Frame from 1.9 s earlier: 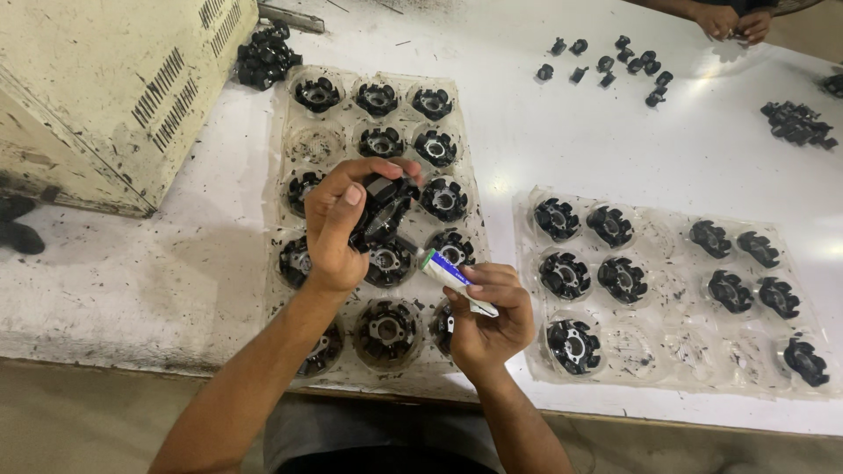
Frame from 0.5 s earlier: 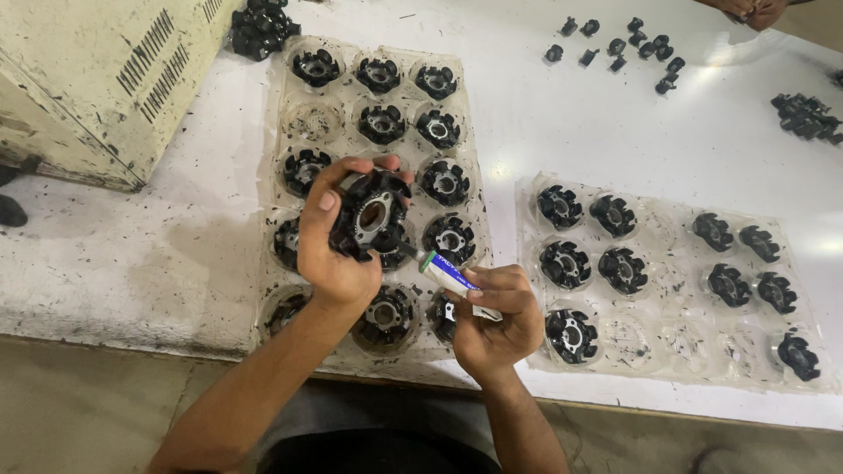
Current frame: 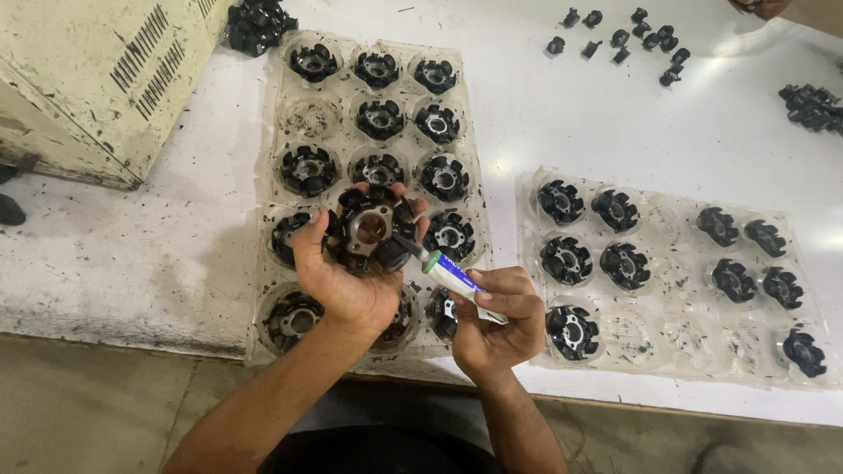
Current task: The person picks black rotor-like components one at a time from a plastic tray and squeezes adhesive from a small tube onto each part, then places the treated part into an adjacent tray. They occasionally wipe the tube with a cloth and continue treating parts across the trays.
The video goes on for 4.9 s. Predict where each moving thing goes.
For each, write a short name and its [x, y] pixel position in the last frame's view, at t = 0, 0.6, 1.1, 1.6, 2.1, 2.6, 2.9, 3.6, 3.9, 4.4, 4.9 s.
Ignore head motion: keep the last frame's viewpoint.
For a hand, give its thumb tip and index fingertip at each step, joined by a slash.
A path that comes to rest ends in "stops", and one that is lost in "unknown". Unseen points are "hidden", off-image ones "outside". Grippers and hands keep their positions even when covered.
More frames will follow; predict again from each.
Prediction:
white and blue adhesive tube: [454, 278] [451, 280] [472, 285] [501, 308] [522, 281] [515, 268] [493, 281] [458, 287] [475, 269] [494, 271] [501, 278]
black rotor with metal hub: [369, 229] [366, 231] [366, 210] [321, 111] [311, 112] stops
black rotor with metal hub: [378, 171] [378, 171] [378, 171] [378, 171] [378, 171] [378, 171] [378, 171] [378, 171] [380, 173] [383, 177] [389, 188]
left hand: [316, 211]/[364, 190] [316, 211]/[361, 194] [325, 180]/[365, 176] [305, 72]/[304, 78] [372, 117]/[366, 81] [508, 267]/[488, 217] [476, 262]/[452, 233] [462, 265]/[430, 224] [435, 243]/[417, 174] [398, 201]/[365, 193] [392, 200]/[383, 196]
right hand: [453, 288]/[488, 300] [451, 290]/[484, 303] [475, 300]/[506, 302] [504, 323]/[531, 325] [530, 299]/[551, 294] [509, 283]/[534, 288] [485, 292]/[514, 306] [465, 297]/[470, 287] [484, 280]/[491, 269] [499, 281]/[511, 271] [502, 291]/[518, 285]

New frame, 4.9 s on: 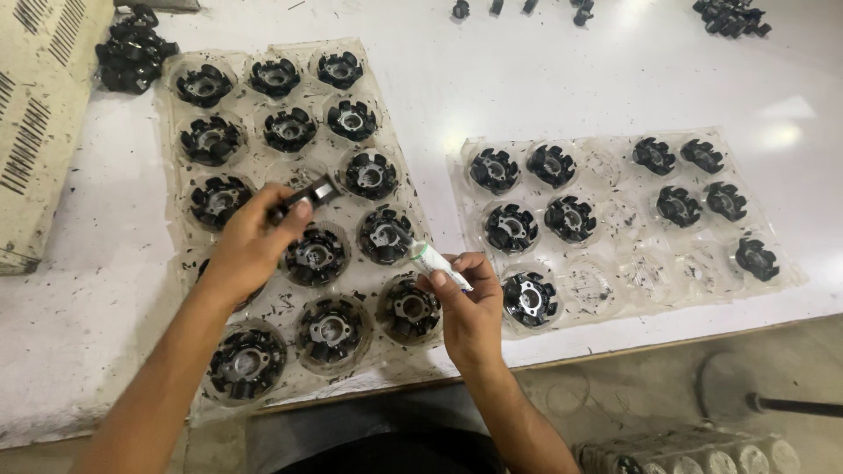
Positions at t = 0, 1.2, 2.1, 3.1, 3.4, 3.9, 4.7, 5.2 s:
white and blue adhesive tube: [436, 265] [378, 302] [379, 304] [375, 270] [374, 271] [417, 252] [466, 238] [400, 199]
black rotor with metal hub: [303, 200] [243, 279] [235, 282] [257, 254] [256, 255] [280, 192] [269, 186] [269, 186]
black rotor with metal hub: [288, 129] [288, 129] [288, 129] [288, 129] [288, 129] [288, 129] [288, 121] [249, 132]
left hand: [308, 211]/[302, 208] [252, 288]/[274, 238] [234, 277]/[263, 233] [233, 236]/[271, 213] [234, 236]/[274, 215] [260, 167]/[276, 163] [312, 119]/[284, 110] [235, 154]/[224, 113]
right hand: [439, 277]/[455, 267] [385, 314]/[400, 312] [389, 312]/[399, 317] [379, 274]/[398, 283] [380, 277]/[397, 284] [420, 268]/[442, 263] [475, 249]/[490, 238] [404, 211]/[416, 195]

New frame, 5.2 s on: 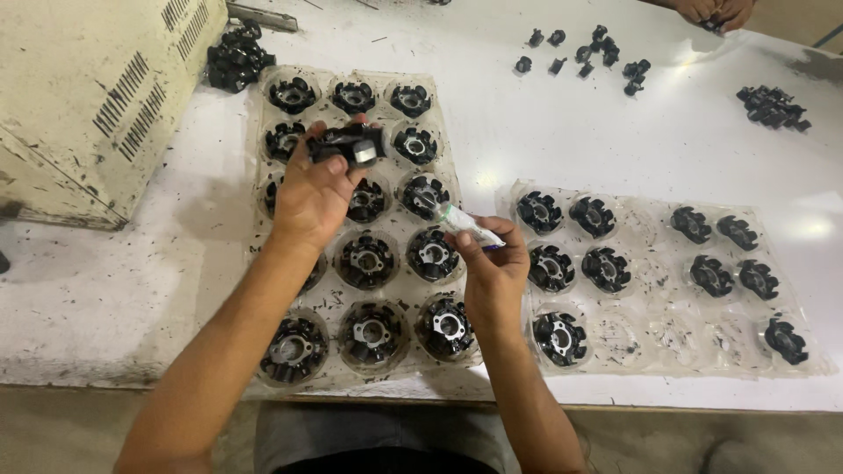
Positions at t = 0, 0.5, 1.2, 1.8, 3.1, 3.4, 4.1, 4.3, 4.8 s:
white and blue adhesive tube: [464, 225] [428, 246] [430, 266] [427, 267] [432, 272] [432, 272] [463, 255] [480, 257] [517, 262]
black rotor with metal hub: [346, 145] [345, 195] [350, 213] [355, 217] [348, 233] [349, 233] [338, 178] [338, 139] [359, 146]
left hand: [336, 162]/[331, 126] [316, 166]/[353, 147] [334, 200]/[366, 173] [344, 206]/[376, 182] [307, 216]/[344, 198] [307, 214]/[345, 199] [300, 155]/[334, 151] [312, 104]/[321, 110] [414, 167]/[412, 163]
right hand: [466, 237]/[479, 224] [435, 258]/[450, 252] [434, 274]/[447, 279] [433, 275]/[448, 281] [435, 278]/[454, 287] [436, 279]/[453, 288] [465, 268]/[484, 268] [484, 269]/[501, 265] [519, 273]/[538, 272]

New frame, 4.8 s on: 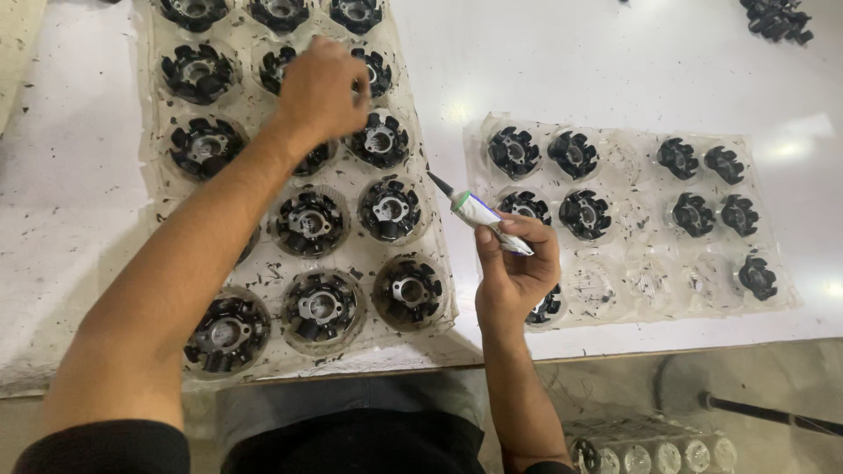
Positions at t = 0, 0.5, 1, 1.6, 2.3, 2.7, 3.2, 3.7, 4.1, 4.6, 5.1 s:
white and blue adhesive tube: [482, 217] [472, 213] [439, 203] [390, 256] [391, 279] [398, 279] [399, 268] [401, 254] [401, 256] [481, 254] [495, 263]
black rotor with metal hub: [379, 140] [389, 146] [290, 236] [252, 195] [286, 227] [292, 224] [271, 202] [298, 211] [298, 210] [344, 144] [374, 138]
left hand: [361, 98]/[358, 93] [404, 157]/[382, 145] [300, 280]/[264, 197] [173, 177]/[245, 126] [258, 224]/[303, 173] [263, 219]/[306, 172] [195, 185]/[257, 148] [233, 185]/[286, 166] [235, 183]/[298, 165] [311, 111]/[337, 114] [378, 99]/[380, 104]
right hand: [485, 230]/[506, 229] [479, 222]/[495, 215] [446, 216]/[461, 204] [394, 270]/[417, 269] [395, 284]/[414, 301] [405, 285]/[418, 302] [403, 274]/[427, 284] [400, 259]/[426, 272] [400, 261]/[426, 273] [478, 267]/[508, 276] [493, 275]/[520, 281]

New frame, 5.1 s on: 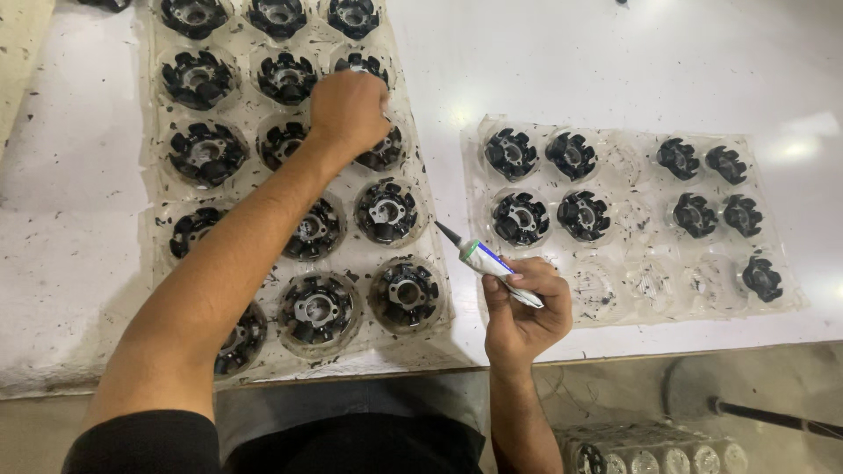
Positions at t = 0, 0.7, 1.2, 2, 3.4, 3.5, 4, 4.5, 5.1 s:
white and blue adhesive tube: [490, 265] [489, 269] [456, 252] [397, 288] [399, 286] [402, 287] [407, 287] [412, 284] [402, 279]
black rotor with metal hub: [360, 71] [381, 76] [275, 195] [202, 273] [221, 251] [227, 247] [254, 254] [264, 247] [269, 234]
left hand: [375, 102]/[377, 107] [384, 90]/[364, 80] [266, 190]/[268, 151] [235, 212]/[283, 187] [209, 203]/[261, 172] [192, 201]/[249, 171] [202, 216]/[266, 181] [206, 211]/[271, 185] [206, 197]/[269, 178]
right hand: [489, 277]/[516, 283] [491, 283]/[514, 286] [462, 265]/[481, 258] [401, 298]/[423, 306] [403, 291]/[422, 307] [405, 293]/[429, 308] [402, 292]/[437, 309] [405, 288]/[438, 306] [399, 290]/[428, 301]

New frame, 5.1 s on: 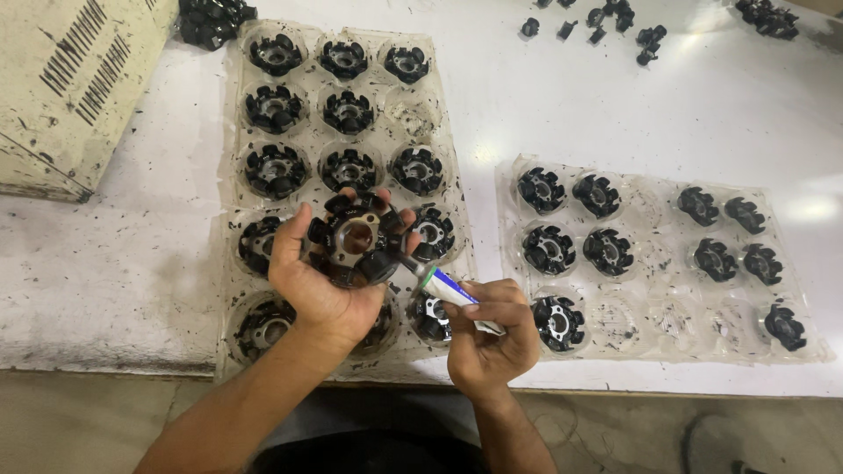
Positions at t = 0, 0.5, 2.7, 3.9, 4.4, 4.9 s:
white and blue adhesive tube: [452, 292] [500, 268] [473, 276] [425, 264] [442, 307] [418, 242]
black rotor with metal hub: [357, 238] [388, 169] [414, 115] stops
black rotor with metal hub: [275, 54] [275, 54] hidden [377, 258] [339, 270] [323, 194]
left hand: [300, 205]/[349, 194] [363, 139]/[382, 134] unknown
right hand: [447, 303]/[475, 313] [501, 280]/[520, 285] [472, 289]/[487, 291] [431, 279]/[447, 274] [445, 320]/[475, 324] [417, 255]/[442, 262]

